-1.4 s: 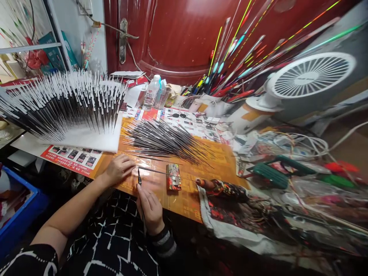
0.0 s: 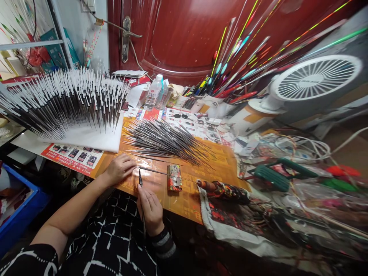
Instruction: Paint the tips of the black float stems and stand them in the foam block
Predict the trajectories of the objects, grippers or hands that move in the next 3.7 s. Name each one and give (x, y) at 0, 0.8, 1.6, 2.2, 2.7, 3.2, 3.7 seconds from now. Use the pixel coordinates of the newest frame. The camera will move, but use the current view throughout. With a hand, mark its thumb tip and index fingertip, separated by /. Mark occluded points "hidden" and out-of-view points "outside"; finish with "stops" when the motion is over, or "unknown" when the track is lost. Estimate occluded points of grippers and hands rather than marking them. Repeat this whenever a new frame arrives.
thin dark paintbrush: (143, 203) (142, 203) (174, 211) (172, 208) stops
right hand: (139, 195)/(139, 187) (139, 196)/(139, 186) (169, 203)/(173, 196) (167, 199)/(171, 192) stops

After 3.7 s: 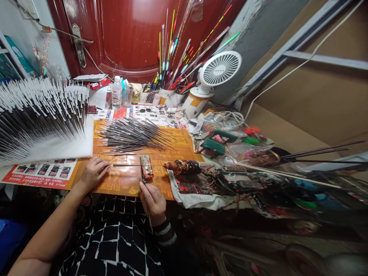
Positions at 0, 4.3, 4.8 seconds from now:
thin dark paintbrush: (147, 199) outside outside
left hand: (109, 166)/(110, 166) (109, 161)/(112, 156) unknown
right hand: (143, 192)/(142, 183) (352, 207)/(322, 203) (349, 218)/(324, 210)

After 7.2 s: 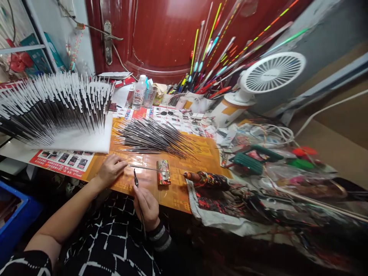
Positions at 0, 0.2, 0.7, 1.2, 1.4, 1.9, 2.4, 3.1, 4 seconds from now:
thin dark paintbrush: (140, 204) (136, 202) (133, 201) (132, 201) (133, 200) (163, 204) stops
right hand: (136, 194)/(135, 187) (132, 194)/(130, 187) (131, 193)/(127, 185) (130, 194)/(127, 185) (131, 194)/(127, 186) (157, 197)/(159, 190) (155, 194)/(157, 187) (156, 193)/(159, 185) (156, 194)/(156, 186)

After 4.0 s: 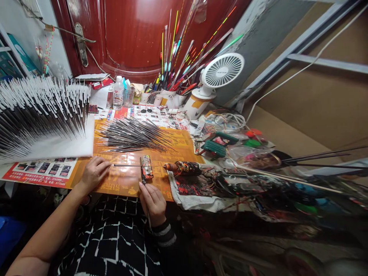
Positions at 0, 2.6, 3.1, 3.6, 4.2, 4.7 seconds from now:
thin dark paintbrush: (147, 199) hidden hidden (124, 181) (124, 184) (39, 234)
left hand: (109, 166)/(112, 165) (29, 130)/(36, 126) outside outside outside outside

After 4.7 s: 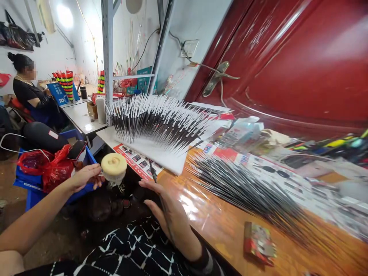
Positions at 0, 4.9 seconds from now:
thin dark paintbrush: (160, 195) (186, 211)
clear glass mug: (114, 176) (129, 196)
round cream mug lid: (114, 163) (155, 196)
left hand: (104, 168)/(102, 173) (121, 192)/(109, 196)
right hand: (147, 199)/(145, 183) (163, 209)/(173, 191)

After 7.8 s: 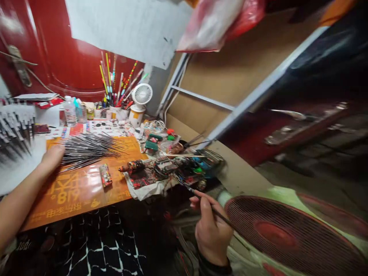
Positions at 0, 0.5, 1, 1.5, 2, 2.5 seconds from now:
thin dark paintbrush: (210, 207) (227, 183) (216, 177) (231, 183) (225, 189) (225, 199)
black float stem: hidden hidden (67, 154) (80, 176) (86, 178) (87, 181)
left hand: (63, 152)/(64, 153) (65, 152)/(64, 152) (77, 174)/(78, 168) (76, 184)/(78, 179) (77, 186)/(80, 181) (73, 186)/(77, 184)
right hand: (204, 199)/(196, 193) (215, 173)/(206, 174) (204, 170)/(199, 172) (218, 173)/(211, 175) (212, 178)/(207, 177) (214, 184)/(208, 183)

